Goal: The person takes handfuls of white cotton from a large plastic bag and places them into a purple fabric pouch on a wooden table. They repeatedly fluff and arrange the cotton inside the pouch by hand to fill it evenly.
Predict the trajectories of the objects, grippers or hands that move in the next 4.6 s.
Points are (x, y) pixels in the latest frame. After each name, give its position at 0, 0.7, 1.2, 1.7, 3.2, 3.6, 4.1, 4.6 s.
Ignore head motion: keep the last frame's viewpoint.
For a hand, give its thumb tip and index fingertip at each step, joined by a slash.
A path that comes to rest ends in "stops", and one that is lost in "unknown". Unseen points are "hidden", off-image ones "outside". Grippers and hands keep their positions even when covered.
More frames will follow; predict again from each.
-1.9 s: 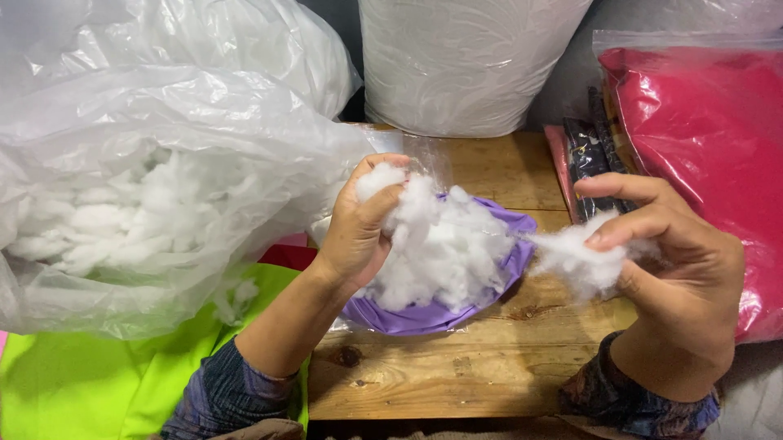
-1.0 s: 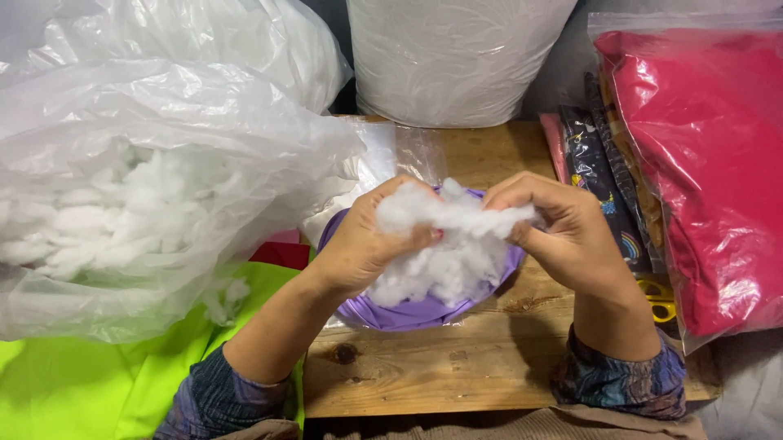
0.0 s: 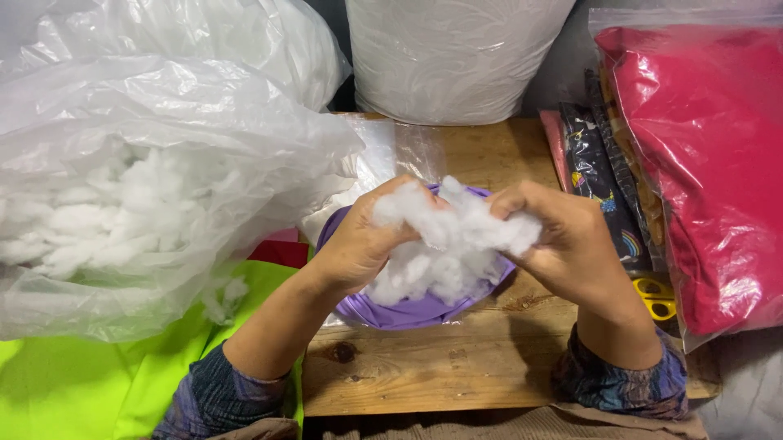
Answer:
white cotton stuffing: (453, 222) (439, 222) (442, 213) (447, 224) (438, 213) (432, 211) (436, 208) (444, 214)
left hand: (439, 228)/(432, 214) (436, 232)/(438, 189) (419, 201)/(416, 190) (414, 191)/(401, 180) (418, 203)/(393, 191) (430, 213)/(403, 202) (438, 218)/(413, 209) (423, 213)/(395, 205)
right hand: (483, 243)/(496, 225) (460, 253)/(443, 221) (551, 223)/(544, 199) (494, 266)/(500, 242) (504, 208)/(515, 188) (449, 229)/(452, 207) (454, 222)/(463, 206) (539, 217)/(561, 196)

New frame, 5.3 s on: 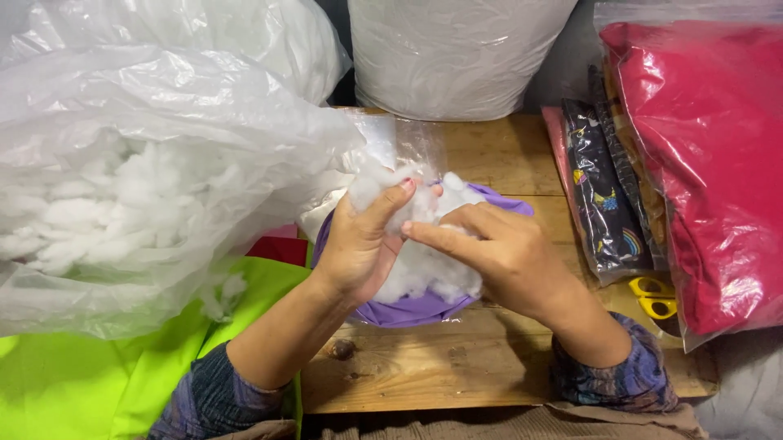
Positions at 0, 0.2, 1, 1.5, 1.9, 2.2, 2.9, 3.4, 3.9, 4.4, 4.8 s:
white cotton stuffing: (410, 210) (415, 211) (433, 217) (419, 245) (422, 241) (413, 216) (418, 211) (420, 208) (419, 211) (431, 229) (430, 236)
left hand: (410, 187)/(413, 183) (404, 177)/(415, 185) (402, 196)/(417, 178) (378, 257)/(384, 252) (404, 238)/(409, 210) (428, 234)/(416, 205) (416, 213)/(415, 194) (432, 222)/(421, 182) (417, 211)/(408, 173) (437, 259)/(457, 198) (455, 274)/(464, 196)
right hand: (451, 234)/(412, 229) (433, 242)/(427, 241) (471, 209)/(476, 194) (435, 259)/(432, 230) (434, 245)/(428, 205) (453, 266)/(450, 174) (484, 199)/(486, 175) (453, 234)/(443, 172) (522, 205)/(523, 190) (542, 198)/(543, 184) (461, 211)/(460, 205)

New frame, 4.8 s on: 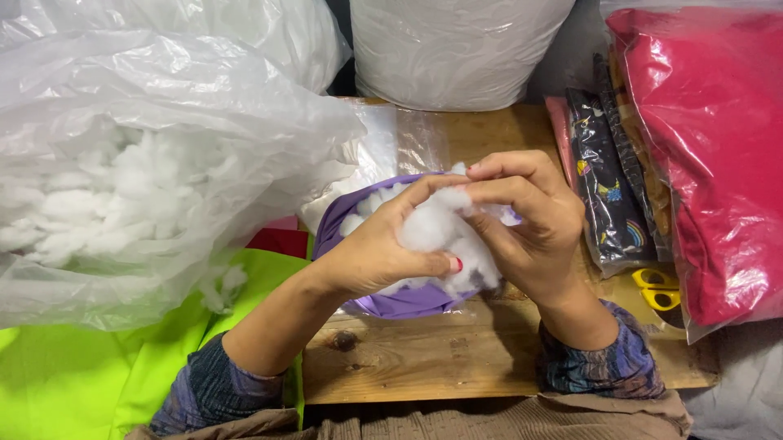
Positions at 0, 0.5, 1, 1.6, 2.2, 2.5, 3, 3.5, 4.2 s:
white cotton stuffing: (434, 226) (421, 206) (414, 194) (414, 197) (419, 201) (451, 213) (463, 206) (451, 222) (466, 211)
left hand: (460, 264)/(468, 185) (424, 204)/(418, 151) (425, 202)/(415, 147) (428, 206)/(422, 163) (403, 214)/(438, 170) (435, 229)/(429, 171) (433, 227)/(431, 195) (416, 217)/(411, 197) (425, 231)/(421, 205)
right hand: (465, 200)/(465, 194) (637, 191)/(649, 178) (450, 218)/(454, 209) (442, 223)/(446, 219) (570, 184)/(592, 166) (499, 232)/(509, 195) (499, 194)/(495, 182) (673, 192)/(679, 150) (515, 205)/(522, 190)

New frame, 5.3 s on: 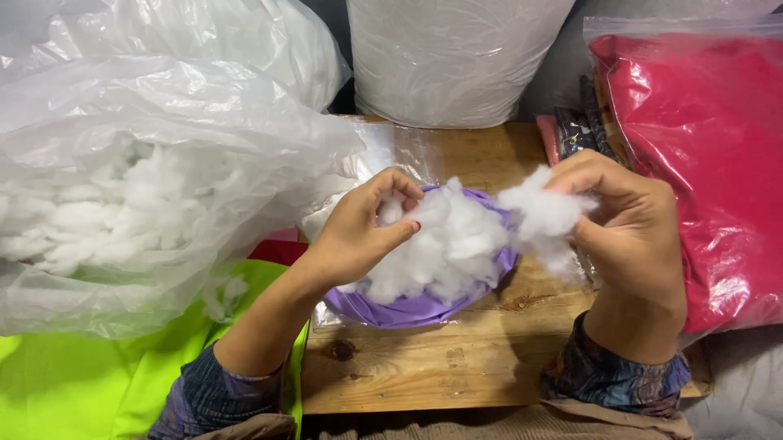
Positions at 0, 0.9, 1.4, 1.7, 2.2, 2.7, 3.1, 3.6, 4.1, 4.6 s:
white cotton stuffing: (459, 230) (466, 225) (464, 228) (432, 227) (437, 218) (426, 252) (418, 241) (420, 231) (426, 235) (422, 244)
left hand: (414, 224)/(417, 202) (417, 230)/(416, 210) (409, 214)/(419, 171) (421, 229)/(412, 164) (441, 250)/(430, 189) (388, 248)/(389, 241) (422, 282)/(410, 252) (416, 282)/(406, 250) (442, 265)/(437, 230) (420, 264)/(410, 245)
right hand: (544, 212)/(548, 200) (552, 229)/(552, 203) (504, 243)/(505, 222) (450, 230)/(449, 191) (451, 207)/(441, 188) (463, 224)/(455, 228) (427, 256)/(426, 238) (422, 269)/(420, 241) (427, 267)/(422, 249) (438, 238)/(438, 213)

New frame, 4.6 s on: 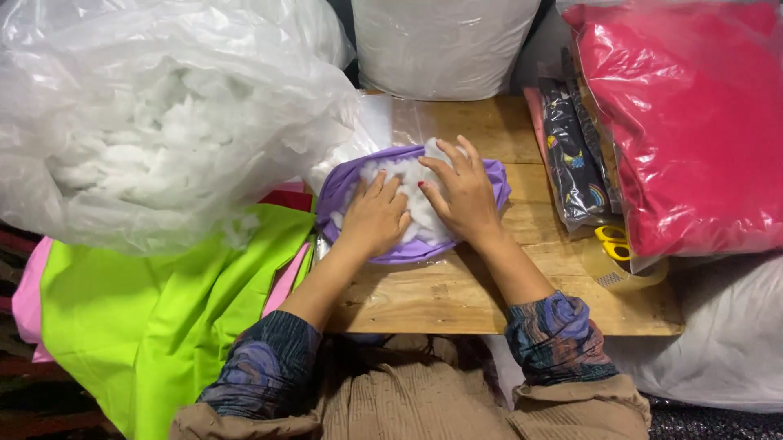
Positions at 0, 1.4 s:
left hand: (410, 215)/(403, 201) (427, 216)/(414, 184)

